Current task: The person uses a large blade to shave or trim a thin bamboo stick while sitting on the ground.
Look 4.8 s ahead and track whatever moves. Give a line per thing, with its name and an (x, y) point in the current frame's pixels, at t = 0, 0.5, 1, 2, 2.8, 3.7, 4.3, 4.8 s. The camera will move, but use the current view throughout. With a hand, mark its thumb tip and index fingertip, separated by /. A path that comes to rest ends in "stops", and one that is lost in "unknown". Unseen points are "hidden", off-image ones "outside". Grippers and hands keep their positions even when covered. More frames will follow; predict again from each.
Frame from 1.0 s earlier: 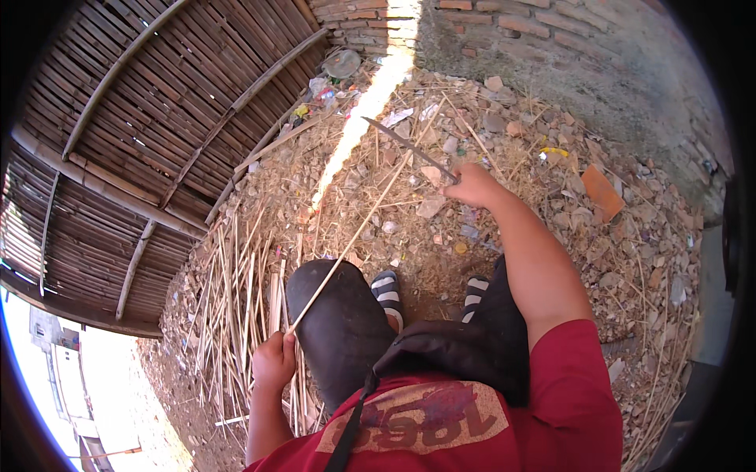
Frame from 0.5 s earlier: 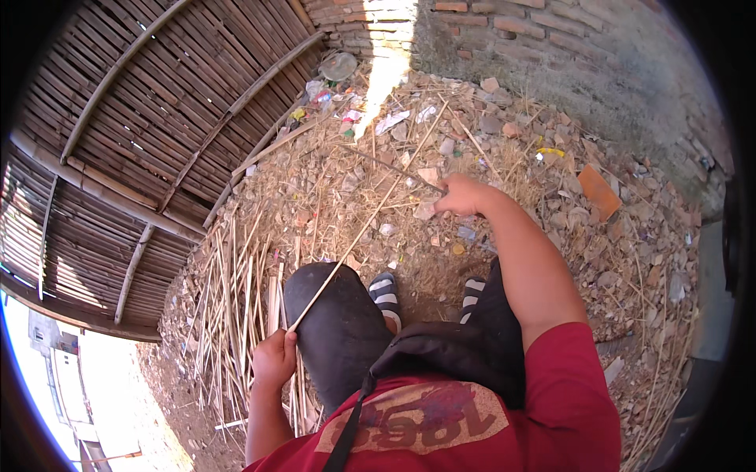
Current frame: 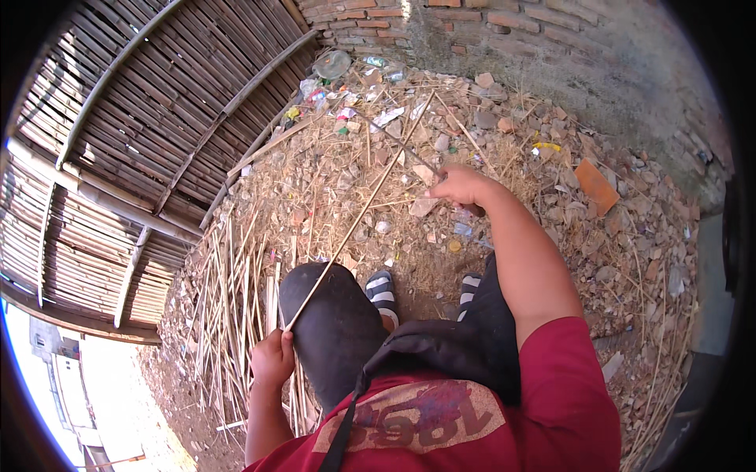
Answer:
large metal blade: (404, 146) (376, 182) (416, 115) (362, 210) (381, 177) (374, 189) (347, 246) (361, 207)
thin bamboo stick: (361, 215) (362, 209) (367, 217) (360, 223) (358, 229) (369, 235) (366, 233) (357, 226)
right hand: (429, 203)/(437, 196) (429, 212)/(436, 196) (443, 176)/(455, 171) (413, 234)/(418, 216) (419, 226)/(431, 219) (416, 230)/(426, 219) (402, 248)/(410, 235) (411, 244)/(419, 235)

